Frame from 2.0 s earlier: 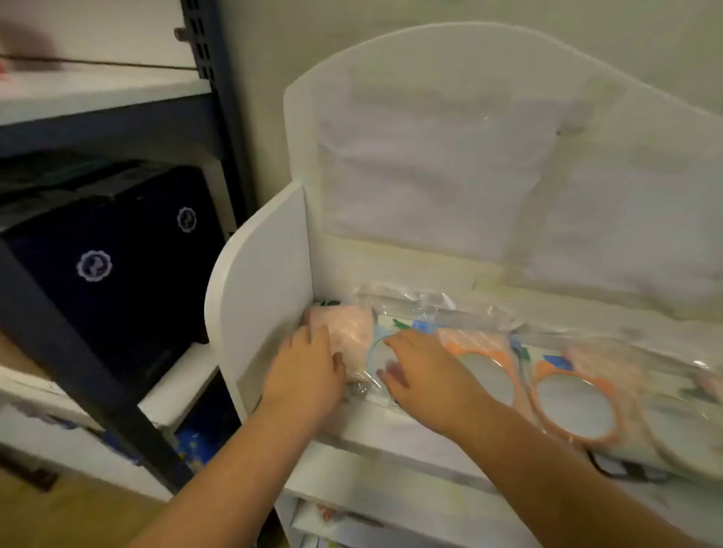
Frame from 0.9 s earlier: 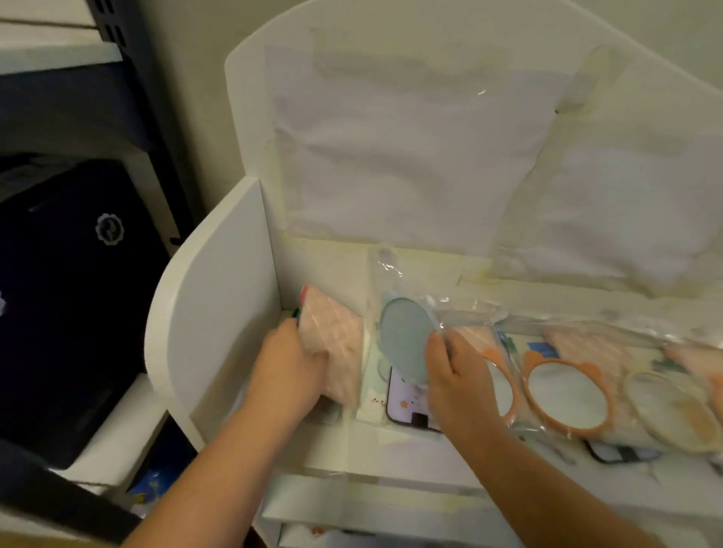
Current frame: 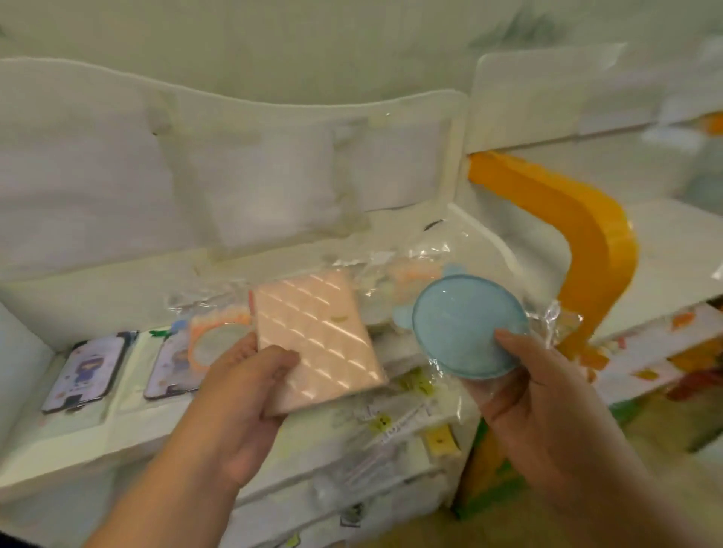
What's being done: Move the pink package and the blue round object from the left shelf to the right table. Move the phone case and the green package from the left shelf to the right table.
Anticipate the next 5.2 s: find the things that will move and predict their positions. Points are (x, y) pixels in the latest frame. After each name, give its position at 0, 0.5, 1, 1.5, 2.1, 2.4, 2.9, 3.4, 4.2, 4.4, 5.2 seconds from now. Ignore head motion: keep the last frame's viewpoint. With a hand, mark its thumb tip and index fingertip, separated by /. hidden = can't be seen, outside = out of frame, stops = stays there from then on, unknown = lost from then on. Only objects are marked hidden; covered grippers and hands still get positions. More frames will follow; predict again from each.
pink quilted package: (316, 341) (584, 345) (679, 298) (628, 278) (534, 267) (530, 269) (528, 270) (528, 270) hidden hidden hidden
blue round mirror in plastic wrap: (470, 327) outside outside (719, 227) (598, 244) (608, 243) stops
left hand: (301, 359)/(305, 334) (587, 347)/(586, 318) (682, 288)/(683, 269) (637, 271)/(640, 258) (563, 258)/(550, 258) (554, 261)/(541, 261) (615, 242)/(588, 229) (666, 202)/(633, 184) (423, 442)/(351, 410) (357, 464)/(290, 436) (115, 387)/(61, 369)
right hand: (495, 328)/(482, 307) outside outside outside (612, 262)/(600, 248) (629, 256)/(601, 251) (653, 232)/(636, 224) (674, 207)/(660, 192) (498, 351)/(462, 327) (440, 375)/(405, 355) (192, 332)/(173, 320)

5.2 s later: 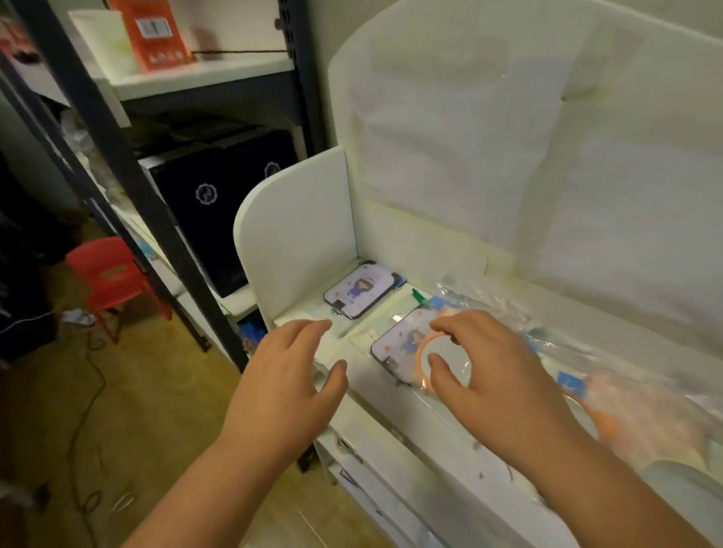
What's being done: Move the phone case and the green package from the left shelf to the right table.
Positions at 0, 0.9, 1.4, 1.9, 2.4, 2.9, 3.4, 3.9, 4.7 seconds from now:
lilac cartoon phone case: (360, 289) (361, 290) (331, 286) (307, 278) (302, 271) (362, 287) (489, 462) hidden hidden
pale green Happy Day package: hidden hidden hidden hidden hidden (460, 309) outside hidden hidden
left hand: (347, 355)/(332, 305) (358, 300)/(338, 276) (314, 283)/(317, 279) (287, 273)/(294, 271) (283, 269)/(293, 267) (338, 294)/(355, 283) (455, 485)/(486, 445) unknown
right hand: (434, 359)/(428, 328) (378, 341)/(389, 321) (345, 339)/(353, 324) unknown

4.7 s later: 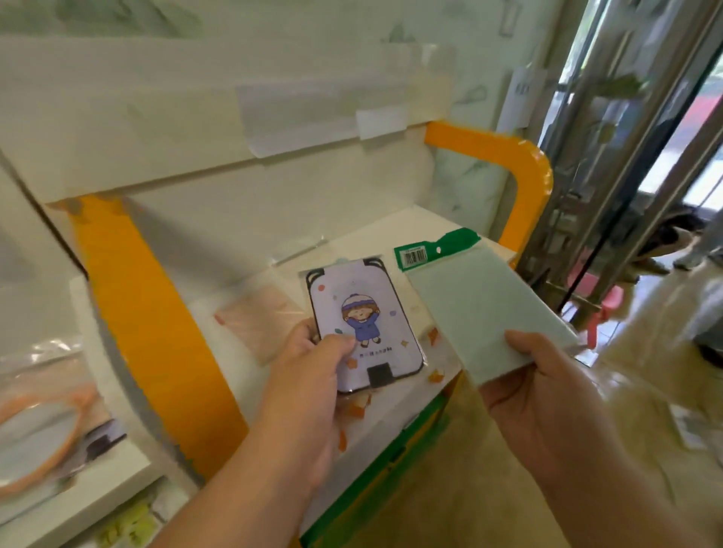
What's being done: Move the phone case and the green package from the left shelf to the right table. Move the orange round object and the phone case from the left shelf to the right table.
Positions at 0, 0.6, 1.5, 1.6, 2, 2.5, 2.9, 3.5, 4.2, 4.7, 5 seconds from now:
lilac cartoon phone case: (364, 323) (374, 271) (390, 249) stops
pale green Happy Day package: (483, 310) (449, 235) (437, 204) (431, 208) (429, 231) stops
left hand: (360, 336)/(359, 315) (373, 273)/(371, 261) (390, 252)/(373, 234) (393, 253)/(374, 239) (399, 245)/(382, 222) (380, 251)/(358, 227) (362, 248)/(327, 220) outside unknown
right hand: (504, 325)/(509, 299) (462, 237)/(459, 226) (457, 216)/(444, 197) (454, 222)/(440, 202) (443, 240)/(424, 222) (422, 230)/(407, 221) (379, 237)/(363, 223) outside outside outside outside

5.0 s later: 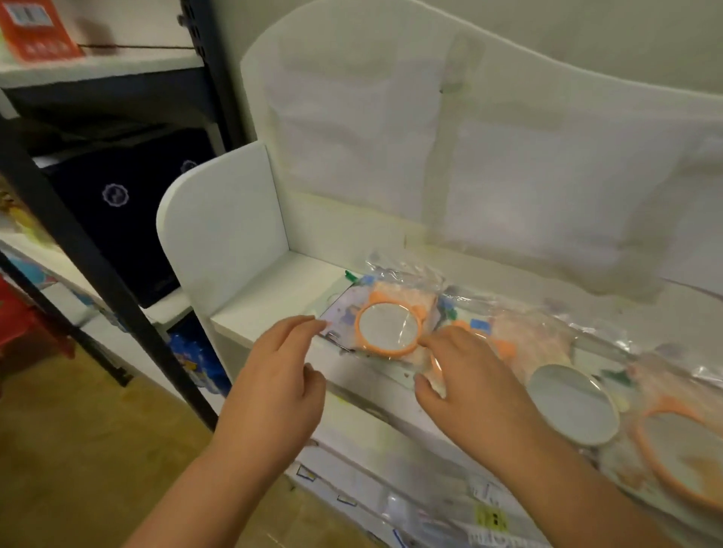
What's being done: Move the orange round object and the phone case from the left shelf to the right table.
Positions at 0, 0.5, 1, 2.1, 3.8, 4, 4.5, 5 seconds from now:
orange round mirror in plastic wrap: (389, 328) (381, 330) (407, 295) (462, 339) hidden hidden outside outside
lilac cartoon phone case: (349, 314) (349, 314) (347, 311) (328, 282) hidden hidden hidden hidden
left hand: (309, 364)/(326, 316) (280, 318)/(306, 284) (338, 302)/(327, 277) (324, 278)/(327, 279) unknown
right hand: (415, 374)/(413, 342) (361, 358)/(375, 330) (406, 303)/(393, 314) (462, 344)/(457, 325) unknown

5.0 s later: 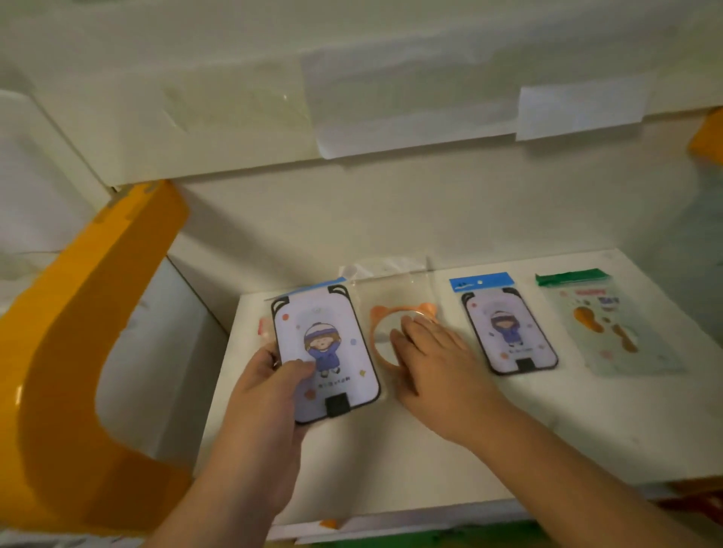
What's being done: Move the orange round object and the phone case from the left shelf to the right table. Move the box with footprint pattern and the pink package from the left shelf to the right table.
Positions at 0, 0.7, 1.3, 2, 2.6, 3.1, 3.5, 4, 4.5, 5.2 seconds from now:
lilac cartoon phone case: (324, 353) (475, 324) (507, 328) stops
left hand: (316, 365)/(320, 329) (479, 333)/(476, 317) (503, 327)/(504, 302) (237, 387)/(195, 318) outside outside outside outside outside outside
right hand: (403, 381)/(399, 341) (602, 351)/(596, 311) (646, 356)/(637, 315) (329, 344)/(320, 299) outside outside outside outside outside outside

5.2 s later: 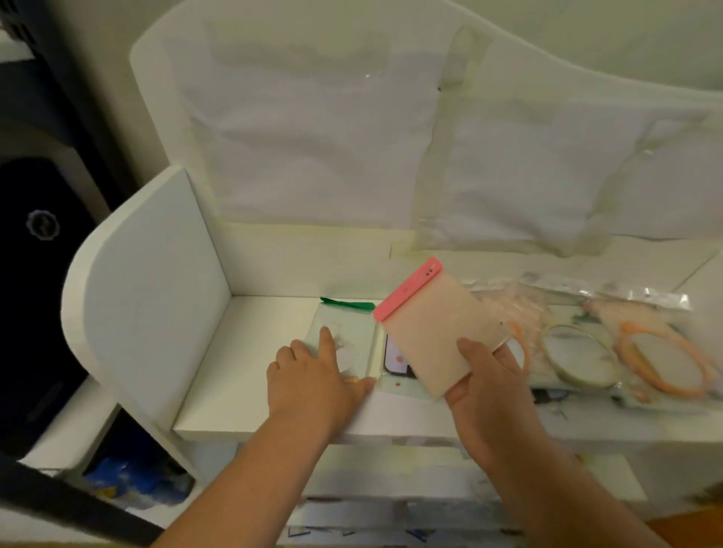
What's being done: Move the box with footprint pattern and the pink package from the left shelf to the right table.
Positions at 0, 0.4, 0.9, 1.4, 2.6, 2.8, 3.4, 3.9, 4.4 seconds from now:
pale green footprint box: (342, 342) (328, 343) (383, 330) outside outside outside outside outside outside
pink quilted package: (441, 330) (452, 358) (563, 364) outside outside outside outside outside outside
left hand: (372, 374)/(321, 328) (336, 351)/(303, 340) (374, 345)/(378, 329) outside outside outside outside outside outside
right hand: (457, 339)/(459, 313) (479, 365)/(477, 340) (588, 384)/(573, 353) outside outside outside outside outside outside

